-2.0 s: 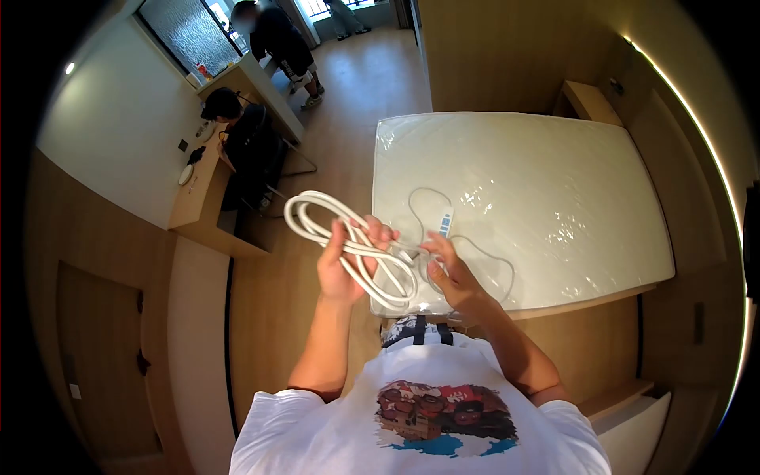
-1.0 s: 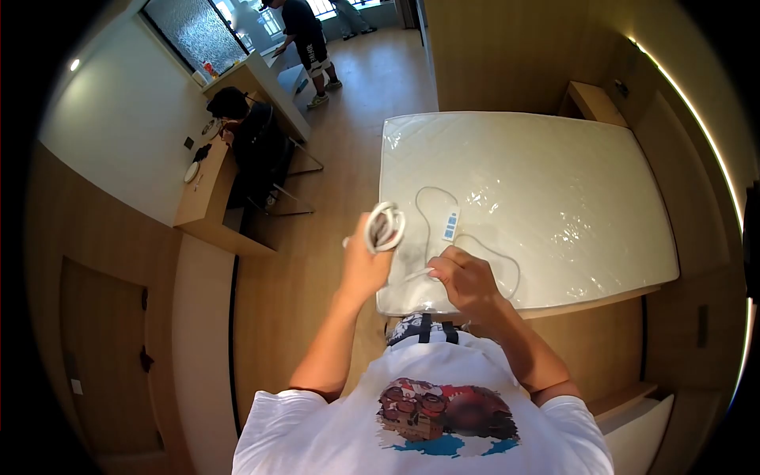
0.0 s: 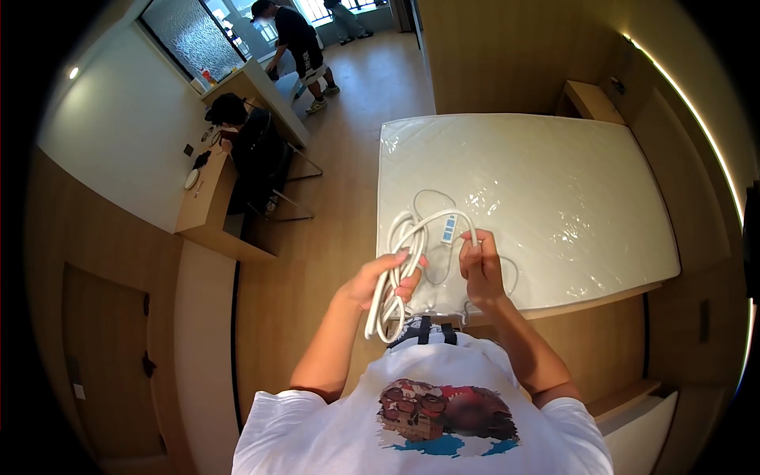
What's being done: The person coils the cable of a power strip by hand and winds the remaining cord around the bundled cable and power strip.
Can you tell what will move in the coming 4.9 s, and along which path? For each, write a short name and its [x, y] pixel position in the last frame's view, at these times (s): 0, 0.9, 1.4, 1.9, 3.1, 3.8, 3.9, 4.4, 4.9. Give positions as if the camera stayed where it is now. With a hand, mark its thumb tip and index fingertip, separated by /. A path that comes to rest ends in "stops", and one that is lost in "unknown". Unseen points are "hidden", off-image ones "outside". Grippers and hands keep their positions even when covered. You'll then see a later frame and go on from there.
white power strip with long cable: [397, 273] [413, 280] [401, 271] [317, 244] [306, 258] [403, 301] [404, 310] [346, 265] [306, 266]
left hand: [402, 257]/[426, 264] [420, 271]/[436, 261] [402, 261]/[417, 243] [296, 224]/[303, 213] [295, 244]/[294, 238] [399, 269]/[425, 291] [400, 271]/[435, 300] [338, 234]/[348, 237] [284, 234]/[296, 231]
right hand: [468, 246]/[457, 241] [439, 259]/[438, 234] [434, 260]/[433, 236] [436, 272]/[438, 273] [420, 286]/[424, 292] [423, 293]/[426, 287] [421, 293]/[423, 288] [420, 334]/[435, 325] [432, 321]/[441, 316]

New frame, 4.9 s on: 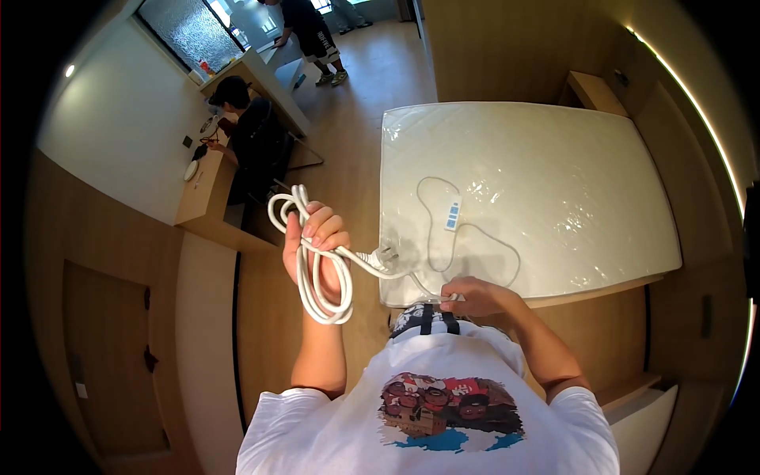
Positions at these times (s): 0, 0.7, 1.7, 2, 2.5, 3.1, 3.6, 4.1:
white power strip with long cable: [315, 249] [315, 239] [416, 300] [402, 283] [415, 275] [386, 261] [321, 238] [326, 232]
left hand: [292, 215]/[306, 211] [302, 218]/[300, 213] [412, 316]/[451, 301] [399, 280]/[436, 277] [423, 294]/[444, 272] [374, 256]/[400, 230] [306, 218]/[314, 195] [306, 207]/[309, 198]
right hand: [444, 306]/[452, 301] [469, 282]/[471, 279] [457, 263]/[462, 239] [470, 252]/[460, 256] [459, 252]/[454, 254] [435, 283]/[434, 257] [454, 265]/[464, 259] [453, 286]/[455, 287]

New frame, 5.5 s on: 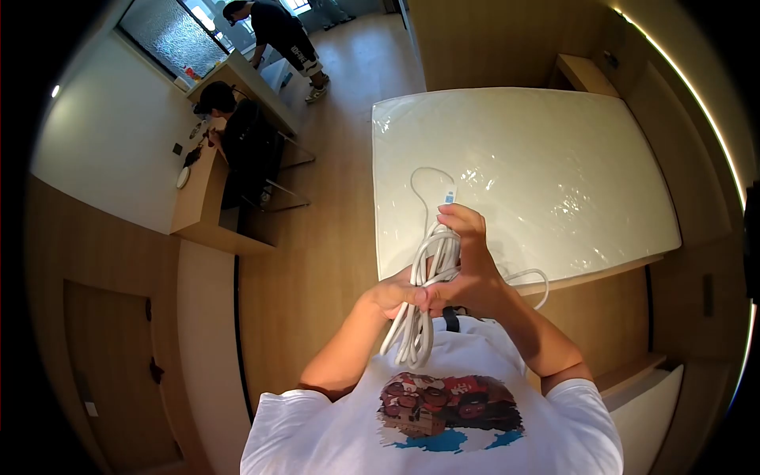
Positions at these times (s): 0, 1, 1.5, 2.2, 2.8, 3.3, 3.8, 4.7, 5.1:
white power strip with long cable: [423, 293] [338, 273] [310, 269] [396, 265] [412, 245] [416, 250] [318, 228] [441, 253] [441, 284]
left hand: [417, 295]/[453, 270] [319, 300]/[364, 230] [300, 282]/[318, 207] [391, 253]/[420, 234] [413, 251]/[425, 220] [431, 242]/[433, 212] [297, 203]/[303, 198] [456, 245]/[450, 231] [445, 261]/[462, 276]
right hand: [421, 297]/[440, 221] [475, 223]/[471, 225] [526, 229]/[535, 216] [478, 221]/[478, 225] [444, 245]/[437, 233] [428, 261]/[429, 246] [445, 287]/[448, 294] [458, 270]/[469, 254] [445, 276]/[470, 207]

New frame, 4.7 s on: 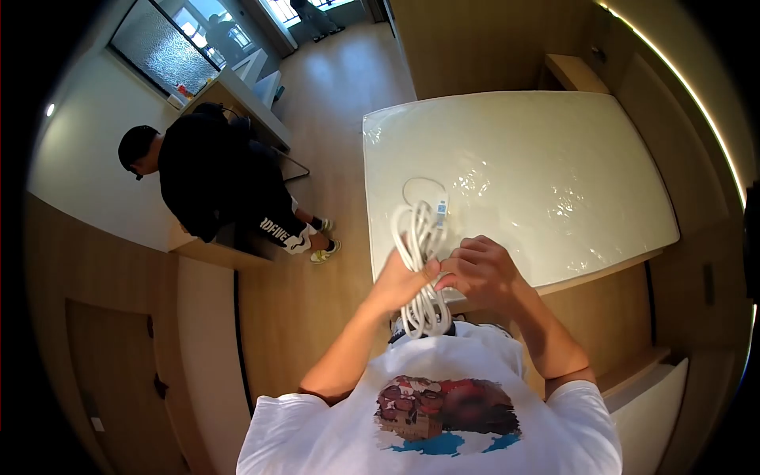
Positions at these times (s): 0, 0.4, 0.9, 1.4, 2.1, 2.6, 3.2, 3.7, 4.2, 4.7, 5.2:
white power strip with long cable: [422, 270] [424, 300] [404, 287] [418, 300] [342, 267] [274, 271] [397, 283] [395, 295] [416, 293] [410, 282] [356, 269]
left hand: [436, 262]/[432, 246] [427, 277]/[446, 291] [408, 284]/[435, 264] [429, 310]/[444, 284] [331, 262]/[344, 239] [248, 260]/[255, 234] [396, 271]/[415, 257] [392, 292]/[415, 260] [423, 294]/[435, 277] [416, 285]/[425, 254] [340, 264]/[337, 237]
right hand: [439, 286]/[449, 270] [428, 292]/[449, 222] [453, 245]/[454, 239] [448, 239]/[434, 235] [405, 294]/[399, 285] [455, 249]/[454, 255] [409, 292]/[405, 261] [429, 275]/[430, 247] [449, 240]/[449, 242] [426, 256]/[423, 228] [424, 269]/[414, 279]

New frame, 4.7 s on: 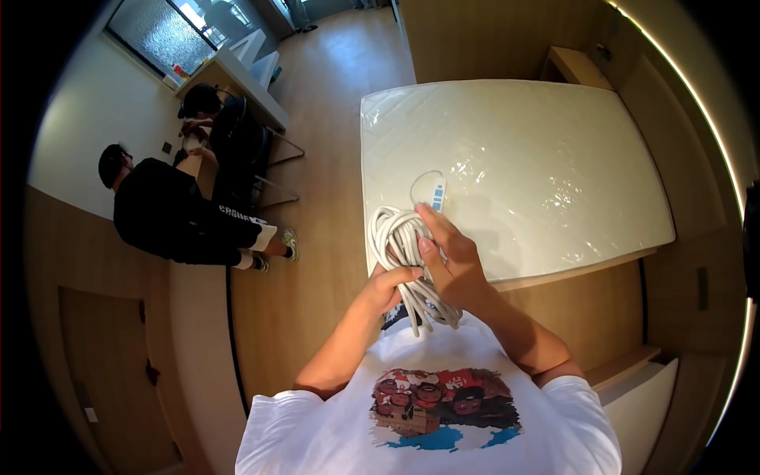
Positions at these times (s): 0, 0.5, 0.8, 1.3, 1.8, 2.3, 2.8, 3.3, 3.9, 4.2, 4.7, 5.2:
white power strip with long cable: [408, 267] [352, 252] [307, 233] [290, 222] [378, 238] [409, 290] [394, 270] [413, 277] [399, 268] [407, 278] [398, 271] [345, 256]
left hand: [415, 271]/[424, 238] [335, 247]/[333, 217] [304, 227]/[303, 197] [269, 203]/[280, 206] [396, 233]/[388, 223] [405, 268]/[428, 277] [385, 255]/[415, 251] [428, 285]/[437, 255] [397, 279]/[425, 242] [410, 291]/[428, 260] [408, 268]/[408, 235] [321, 254]/[338, 212]
right hand: [426, 241]/[425, 210] [423, 253]/[411, 264] [457, 229]/[461, 238] [451, 269]/[455, 269] [421, 286]/[424, 275] [413, 277]/[433, 220] [445, 234]/[447, 236] [436, 225]/[434, 225] [426, 227]/[429, 229] [435, 224]/[430, 240] [420, 250]/[415, 218] [407, 267]/[395, 272]

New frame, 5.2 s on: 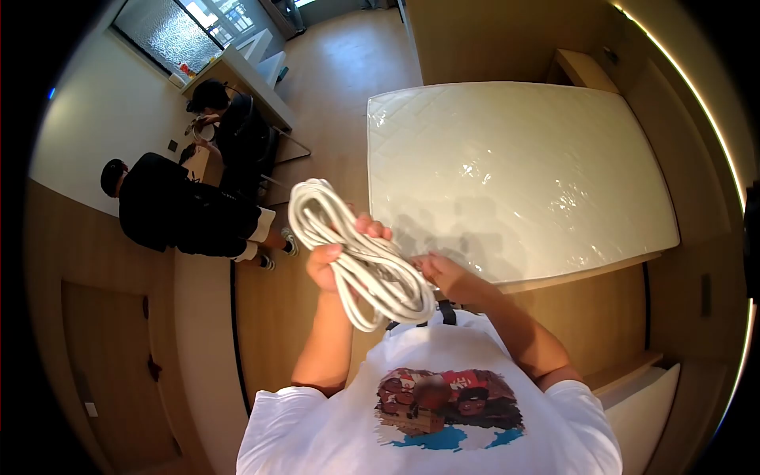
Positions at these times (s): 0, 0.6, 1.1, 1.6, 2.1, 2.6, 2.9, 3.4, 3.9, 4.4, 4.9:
white power strip with long cable: [357, 253] [301, 250] [272, 238] [293, 234] [426, 281] [357, 263] [353, 247] [373, 252] [376, 250] [373, 246] [392, 240]
left hand: [334, 250]/[352, 209] [272, 245]/[280, 200] [236, 238]/[242, 201] [296, 227]/[284, 207] [413, 254]/[446, 251] [329, 247]/[377, 224] [325, 236]/[355, 198] [344, 238]/[399, 203] [358, 240]/[401, 203] [352, 241]/[385, 200] [390, 242]/[402, 215]
right hand: [417, 264]/[404, 270] [439, 253]/[437, 258] [433, 264]/[436, 262] [426, 269]/[430, 260] [421, 256]/[439, 201] [441, 275]/[437, 246] [450, 269]/[443, 254] [433, 306]/[426, 292] [450, 285]/[440, 278] [460, 298]/[444, 279] [509, 263]/[519, 208]

